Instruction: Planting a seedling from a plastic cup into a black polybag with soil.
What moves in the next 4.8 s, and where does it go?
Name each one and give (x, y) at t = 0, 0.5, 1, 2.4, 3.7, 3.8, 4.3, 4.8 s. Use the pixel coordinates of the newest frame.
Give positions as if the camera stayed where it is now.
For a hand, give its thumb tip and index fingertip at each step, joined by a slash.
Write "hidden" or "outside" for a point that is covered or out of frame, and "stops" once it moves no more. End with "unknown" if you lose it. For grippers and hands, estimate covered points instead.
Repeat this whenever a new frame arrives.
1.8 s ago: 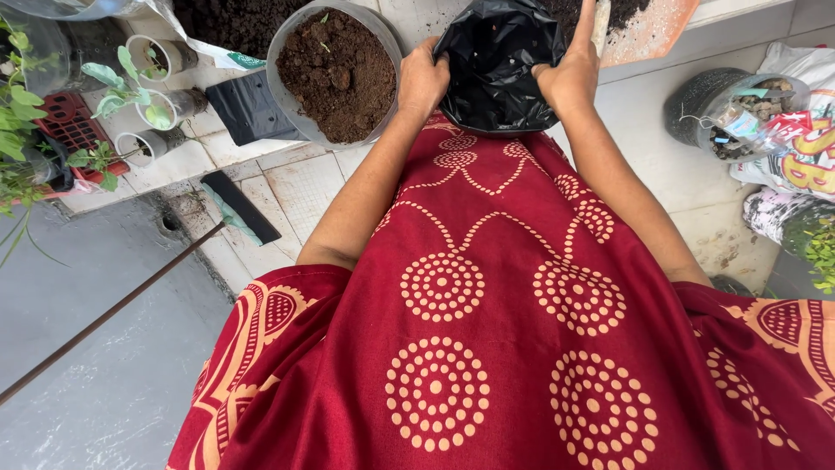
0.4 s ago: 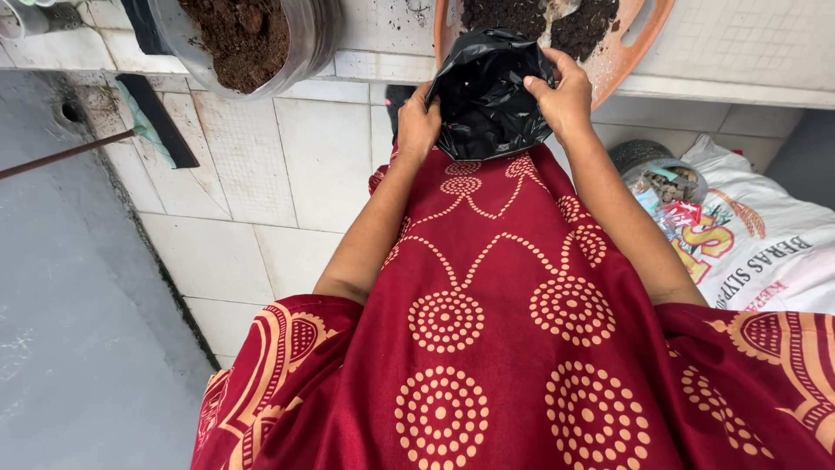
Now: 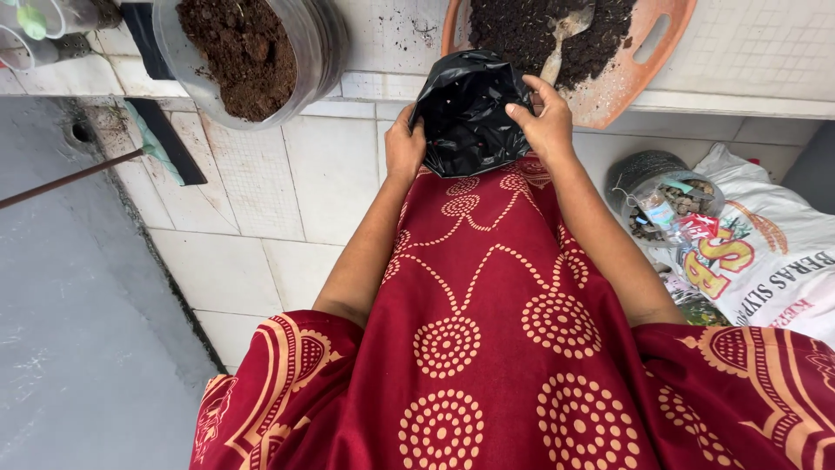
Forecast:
black polybag: (472, 114) (450, 77) (403, 64) (390, 53) (388, 57) (388, 57) (389, 60) (377, 66)
metal trowel with pale handle: (562, 39) (562, 39) (562, 39) (534, 76) (514, 59) (514, 60) (506, 60) (436, 73)
left hand: (420, 117)/(419, 101) (401, 78)/(399, 67) (363, 78)/(363, 75) (372, 79)/(360, 69) (375, 88)/(361, 75) (375, 89)/(360, 74) (380, 91)/(362, 73) (381, 98)/(364, 76)
right hand: (508, 109)/(524, 76) (506, 72)/(516, 63) (495, 68)/(509, 55) (525, 103)/(544, 97) (504, 71)/(511, 64) (504, 74)/(512, 66) (499, 79)/(506, 64) (445, 94)/(457, 73)

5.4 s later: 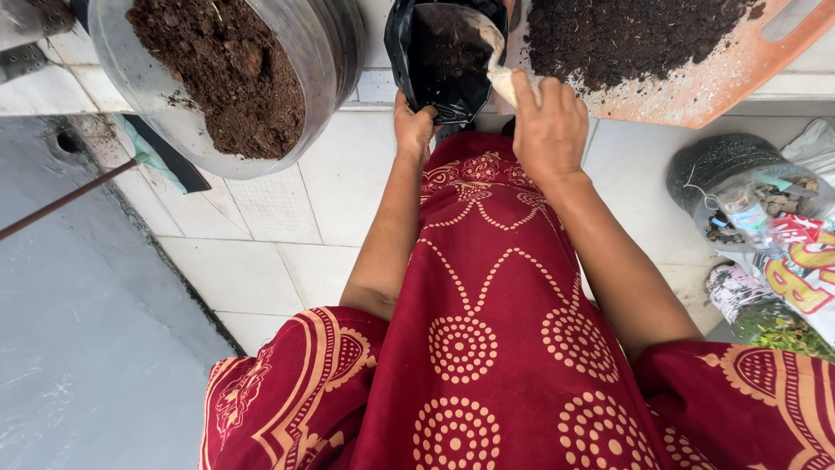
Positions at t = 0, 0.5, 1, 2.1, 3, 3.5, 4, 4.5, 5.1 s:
black polybag: (441, 68) (448, 51) (436, 52) (429, 48) (433, 67) (437, 58) (446, 51) (435, 50) (435, 50)
metal trowel with pale handle: (488, 57) (610, 74) (661, 87) (668, 25) (497, 50) (518, 37) (637, 59) (676, 57) (753, 87)
left hand: (434, 113)/(414, 82) (434, 113)/(412, 80) (436, 110)/(420, 82) (438, 103)/(415, 74) (412, 83)/(408, 74) (408, 85)/(399, 75) (439, 86)/(386, 57) (505, 80)/(494, 31) (567, 42)/outside
right hand: (528, 104)/(521, 71) (604, 130)/(627, 104) (653, 137)/(668, 126) (655, 74)/(674, 45) (527, 105)/(533, 69) (534, 99)/(547, 56) (620, 112)/(644, 84) (647, 99)/(684, 75) (711, 113)/(776, 101)

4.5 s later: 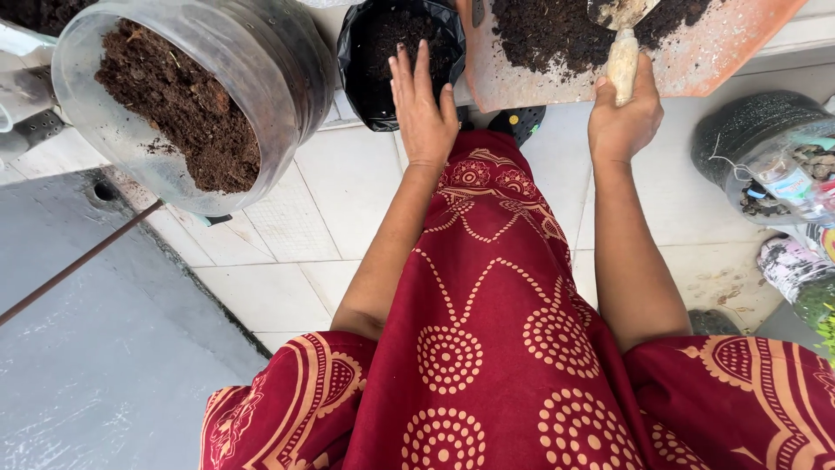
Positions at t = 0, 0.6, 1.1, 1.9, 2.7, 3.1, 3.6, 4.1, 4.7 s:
black polybag: (398, 60) (398, 60) (398, 60) (398, 60) (372, 89) (377, 80) (387, 73) (384, 71) (381, 82)
metal trowel with pale handle: (625, 31) (728, 47) (628, 16) (546, 38) (382, 81) (418, 55) (564, 23) (547, 49) (537, 43)
left hand: (445, 87)/(420, 42) (500, 38)/outside (513, 25)/outside (374, 107)/(336, 80) (365, 130)/(315, 93) (367, 127)/(318, 93) (370, 126)/(324, 87) (358, 104)/(305, 73) (320, 93)/(319, 85)
right hand: (603, 81)/(637, 49) (688, 81)/(758, 58) (609, 55)/(633, 22) (547, 87)/(558, 49) (417, 124)/(406, 85) (445, 107)/(430, 76) (539, 77)/(567, 48) (527, 32)/(542, 2) (414, 61)/(418, 67)

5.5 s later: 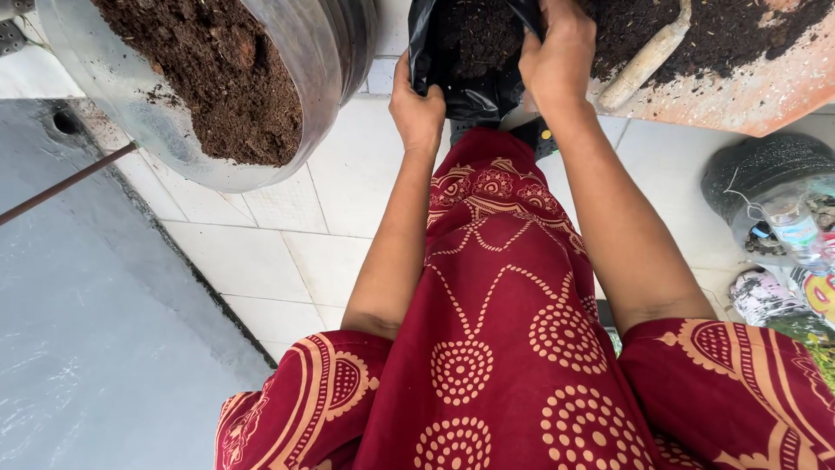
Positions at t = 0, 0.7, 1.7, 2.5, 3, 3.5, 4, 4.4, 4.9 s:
black polybag: (474, 55) (480, 52) (468, 70) (465, 66) (455, 69) (444, 72) (478, 59) (469, 53) (468, 66)
left hand: (431, 89)/(413, 46) (427, 81)/(389, 34) (451, 104)/(393, 72) (422, 109)/(386, 59) (424, 130)/(383, 83) (407, 76)/(381, 51) (401, 84)/(395, 44) (416, 76)/(374, 31) (426, 87)/(396, 42)
right hand: (530, 25)/outside (471, 85)/(462, 66) (512, 50)/(500, 40) (538, 46)/(521, 10) (533, 45)/(517, 14) unknown

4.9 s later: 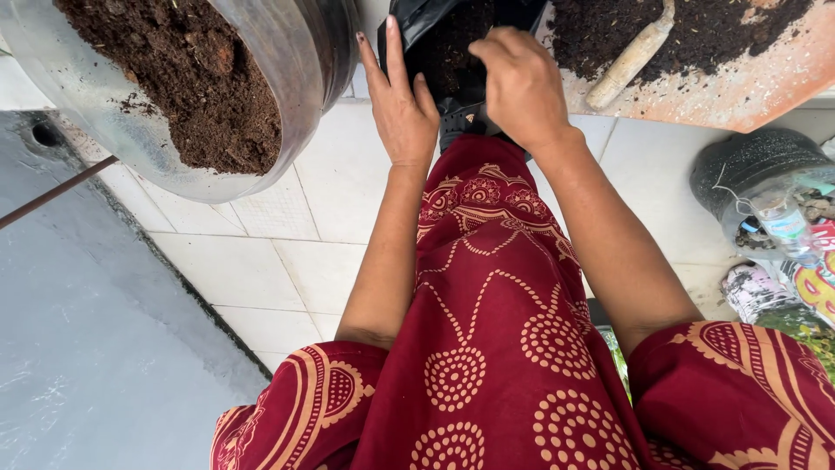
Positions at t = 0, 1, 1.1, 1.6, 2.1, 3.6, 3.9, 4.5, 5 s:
black polybag: (459, 50) (504, 49) (504, 49) (504, 49) (504, 49) (438, 55) (439, 67) (454, 69) (448, 72)
metal trowel with pale handle: (648, 42) (718, 49) (733, 53) (783, 113) (698, 72) (542, 119) (480, 85) (492, 73) (508, 78)
left hand: (417, 73)/(385, 25) (647, 96)/(675, 51) (651, 98)/(671, 52) (662, 87)/(666, 45) (638, 75)/(620, 37) (429, 110)/(403, 68) (406, 125)/(390, 61) (397, 113)/(393, 43) (408, 111)/(400, 44)
right hand: (497, 61)/(480, 45) (685, 71)/(725, 65) (692, 82)/(743, 63) (708, 138)/(775, 135) (641, 103)/(693, 86) (588, 166)/(597, 113) (510, 98)/(526, 88) (545, 120)/(523, 74) (549, 135)/(543, 88)

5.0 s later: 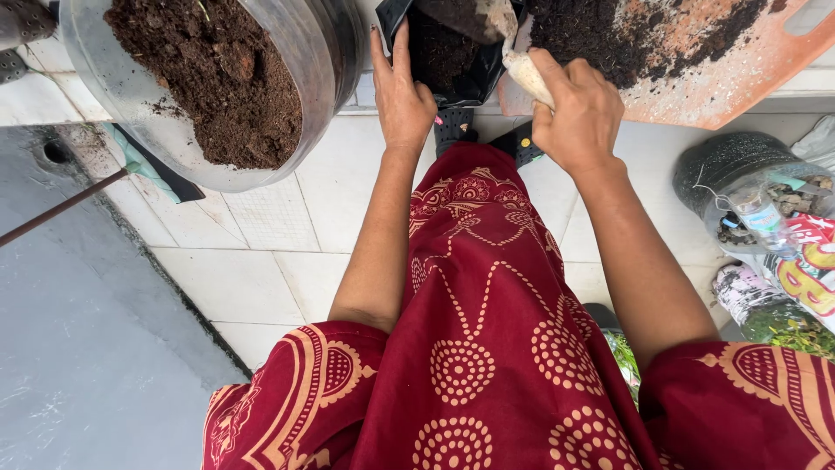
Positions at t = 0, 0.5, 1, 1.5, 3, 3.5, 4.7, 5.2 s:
black polybag: (446, 52) (462, 40) (462, 40) (462, 40) (462, 40) (462, 40) (462, 40) (475, 46)
metal trowel with pale handle: (504, 42) (635, 45) (789, 46) (783, 39) (607, 64) (527, 69) (672, 40) (656, 29)
left hand: (409, 90)/(401, 20) (454, 67)/(451, 4) (561, 66)/(599, 5) (613, 57)/outside (504, 110)/(501, 81) (493, 127)/(499, 105) (526, 90)/(529, 43) (434, 64)/(439, 14)
right hand: (543, 103)/(537, 54) (617, 113)/(652, 60) (739, 84)/(813, 50) (743, 62)/(808, 17) (613, 149)/(634, 100) (551, 129)/(558, 78) (639, 78)/(673, 52) (648, 43)/(695, 10)

